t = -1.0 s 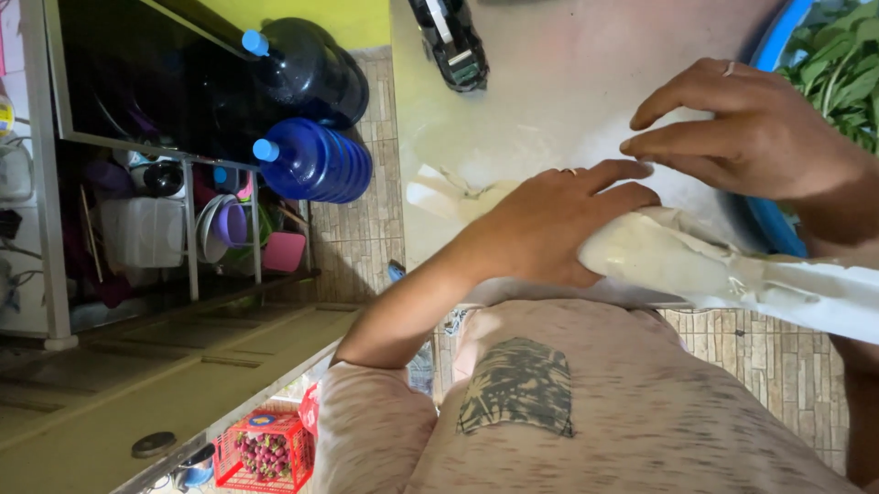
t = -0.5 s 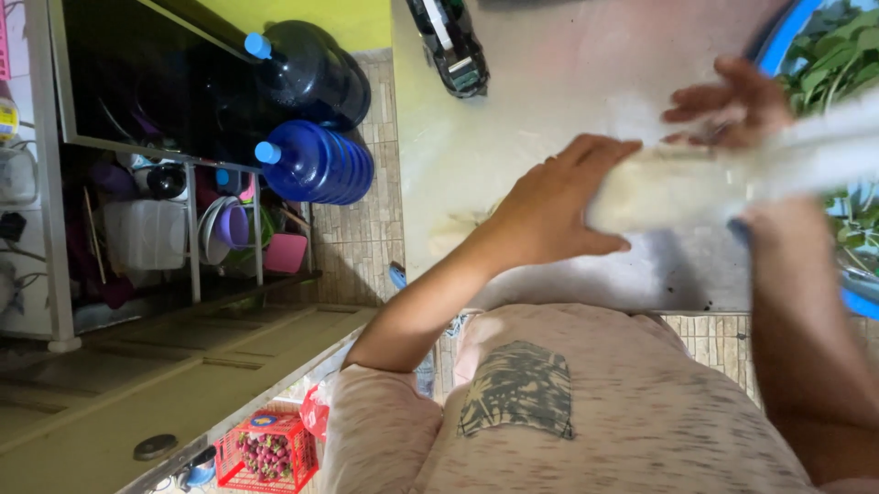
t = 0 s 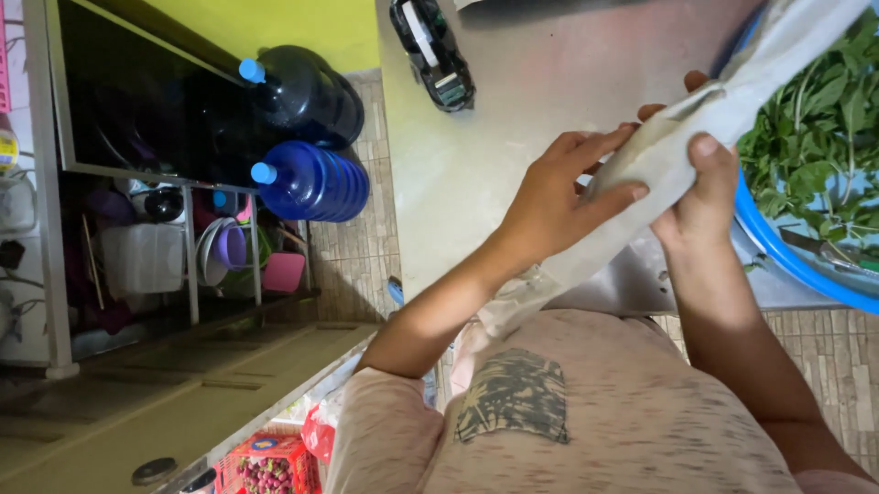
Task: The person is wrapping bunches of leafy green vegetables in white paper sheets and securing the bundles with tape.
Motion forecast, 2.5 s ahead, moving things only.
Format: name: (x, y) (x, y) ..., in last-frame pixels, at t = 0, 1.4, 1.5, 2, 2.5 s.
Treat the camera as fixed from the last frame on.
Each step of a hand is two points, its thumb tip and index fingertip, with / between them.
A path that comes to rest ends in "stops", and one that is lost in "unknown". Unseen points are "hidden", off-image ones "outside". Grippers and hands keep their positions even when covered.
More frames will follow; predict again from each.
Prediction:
white paper-wrapped vegetable bundle: (680, 144) (665, 142) (667, 142) (677, 147) (658, 111)
left hand: (639, 193)/(630, 129) (636, 172)/(610, 183) (642, 169)/(621, 178) (631, 236)/(609, 112) (593, 172)/(618, 131)
right hand: (697, 147)/(693, 86) (659, 141)/(681, 85) (665, 136)/(691, 77) (732, 147)/(695, 58) (728, 57)/(656, 37)

